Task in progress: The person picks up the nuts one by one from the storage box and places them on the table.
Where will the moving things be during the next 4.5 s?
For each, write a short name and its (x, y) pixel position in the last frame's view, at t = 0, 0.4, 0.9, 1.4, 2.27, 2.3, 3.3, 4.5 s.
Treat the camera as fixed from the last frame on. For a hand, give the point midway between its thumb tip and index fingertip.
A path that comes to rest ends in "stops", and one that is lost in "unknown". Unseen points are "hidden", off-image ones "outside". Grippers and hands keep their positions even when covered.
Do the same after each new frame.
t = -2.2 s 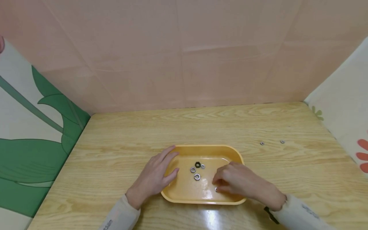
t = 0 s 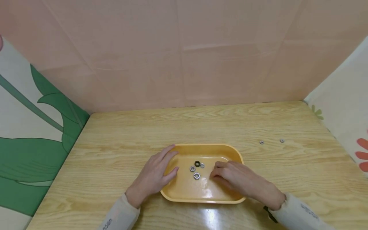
tiny silver nut: hidden (211, 179) (212, 175) (219, 165) (235, 143) (236, 142) (252, 131) (262, 128)
right hand: (219, 180) (220, 181) (220, 177) (226, 167) (243, 146) (244, 145) (260, 134) (270, 129)

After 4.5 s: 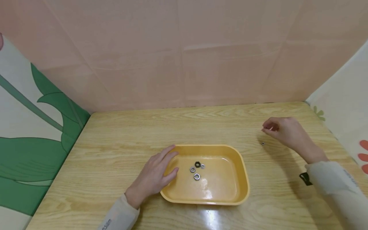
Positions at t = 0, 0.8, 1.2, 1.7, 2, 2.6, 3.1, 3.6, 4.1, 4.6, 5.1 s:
tiny silver nut: (263, 128) (273, 127) (275, 132) (276, 132) (276, 132) hidden hidden hidden hidden (278, 132) (278, 132)
right hand: (271, 130) (279, 127) (282, 131) (283, 132) (283, 132) (280, 130) (276, 130) (266, 134) (259, 138) (253, 144) (245, 154)

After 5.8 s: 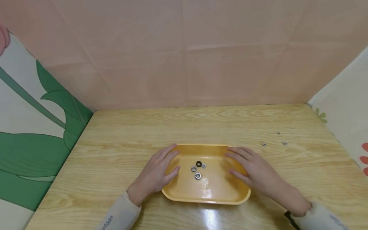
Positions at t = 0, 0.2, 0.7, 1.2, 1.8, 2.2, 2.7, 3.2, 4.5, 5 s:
left hand: (186, 160) (187, 159) (187, 160) (192, 160) (201, 162) (202, 168) (202, 171) (200, 173) (201, 171) (200, 165)

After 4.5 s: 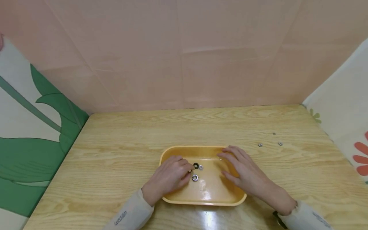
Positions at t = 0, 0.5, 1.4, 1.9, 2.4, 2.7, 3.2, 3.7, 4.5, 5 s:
large silver hex nut: (190, 171) (188, 167) (169, 153) (154, 147) (145, 142) (140, 141) (136, 144) (132, 145) (132, 146) hidden
left hand: (198, 173) (197, 167) (178, 154) (163, 148) (153, 143) (149, 142) (144, 145) (140, 146) (139, 148) unknown

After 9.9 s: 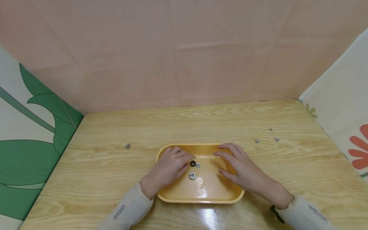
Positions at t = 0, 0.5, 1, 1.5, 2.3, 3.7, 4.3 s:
black hex nut: (193, 164) (193, 163) (193, 164) (193, 164) (192, 165) (190, 162) (181, 159)
left hand: (199, 162) (202, 163) (202, 165) (201, 165) (199, 166) (198, 163) (189, 160)

